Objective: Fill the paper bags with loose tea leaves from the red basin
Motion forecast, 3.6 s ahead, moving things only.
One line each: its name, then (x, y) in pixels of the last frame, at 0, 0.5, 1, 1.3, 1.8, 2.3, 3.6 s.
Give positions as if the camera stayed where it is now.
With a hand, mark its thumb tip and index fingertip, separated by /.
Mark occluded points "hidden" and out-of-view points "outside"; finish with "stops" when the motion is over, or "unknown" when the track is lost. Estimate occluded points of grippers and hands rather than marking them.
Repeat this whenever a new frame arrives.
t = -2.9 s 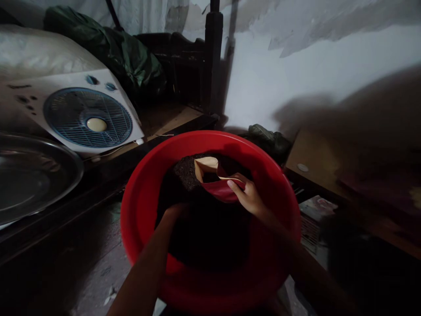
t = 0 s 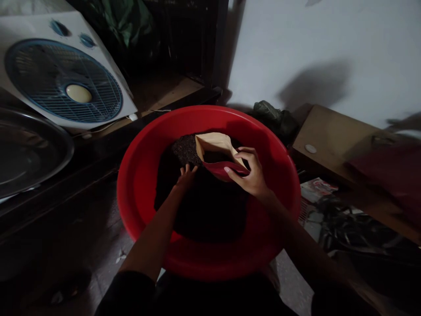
left hand: (198, 185)/(198, 166) (196, 161)/(195, 153) (224, 148)/(229, 133) (193, 149)/(192, 140) (204, 183)/(202, 173) (196, 128)/(195, 127) unknown
right hand: (228, 168)/(235, 157) (227, 168)/(234, 158) (227, 167)/(232, 155) (227, 168)/(231, 156) (226, 170)/(231, 158) (224, 169)/(228, 156) (224, 172)/(226, 159)

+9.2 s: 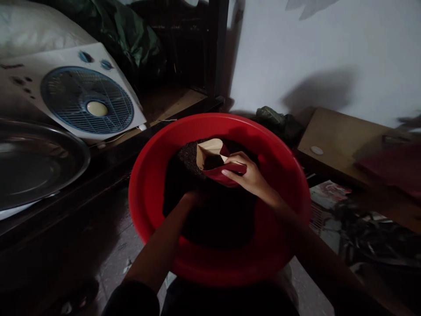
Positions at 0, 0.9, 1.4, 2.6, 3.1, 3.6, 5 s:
red paper pouch with tan lining: (220, 164) (222, 165) (233, 161) (220, 165) (220, 165) (187, 166) (193, 168)
right hand: (225, 170)/(225, 164) (228, 174)/(233, 166) (246, 161)/(247, 159) (241, 165)/(243, 165) (239, 167)/(243, 159) (236, 186)/(236, 168) (228, 161)/(231, 149)

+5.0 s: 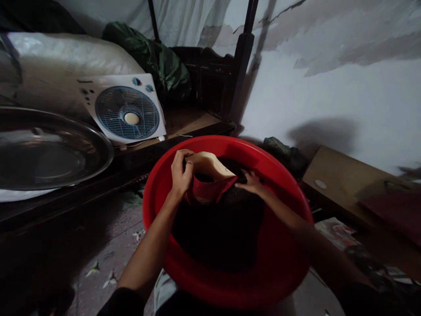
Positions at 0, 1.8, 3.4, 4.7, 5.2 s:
right hand: (236, 180)/(240, 170) (234, 173)/(235, 170) (236, 164)/(236, 163) (228, 217)/(226, 212) (216, 130)/(215, 133)

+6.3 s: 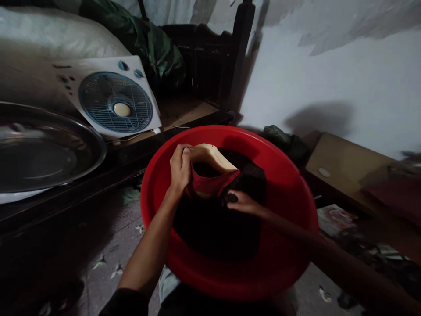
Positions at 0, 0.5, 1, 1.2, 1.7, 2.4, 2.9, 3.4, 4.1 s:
left hand: (187, 148)/(193, 149) (187, 151)/(195, 151) (184, 151)/(191, 154) (184, 151)/(192, 155) (186, 152)/(191, 153) (191, 152)/(193, 155) (187, 151)/(189, 157) (188, 150)/(191, 160) (195, 151)/(192, 154)
right hand: (229, 204)/(227, 199) (219, 124)/(222, 129) (229, 196)/(230, 188) (230, 220)/(227, 206) (243, 140)/(243, 146) (216, 130)/(215, 145) (227, 170)/(227, 161) (229, 161)/(229, 163) (238, 162)/(232, 163)

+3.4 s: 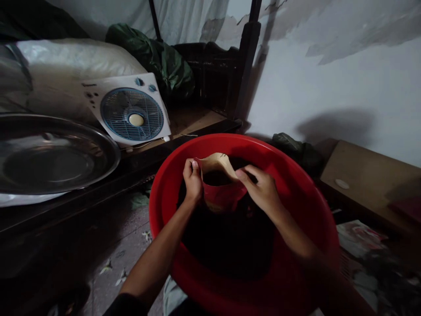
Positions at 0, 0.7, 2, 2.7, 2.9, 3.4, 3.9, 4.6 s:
left hand: (196, 159)/(199, 168) (203, 159)/(200, 162) (209, 167)/(204, 170) (197, 170)/(207, 168) (204, 170)/(212, 166) (206, 171)/(211, 172) (199, 169)/(206, 169) (206, 170)/(208, 166)
right hand: (236, 170)/(237, 172) (246, 171)/(240, 172) (241, 174)/(241, 176) (230, 174)/(235, 179) (220, 176)/(219, 165) (217, 175)/(217, 175) (217, 172)/(216, 171) (217, 171)/(219, 175)

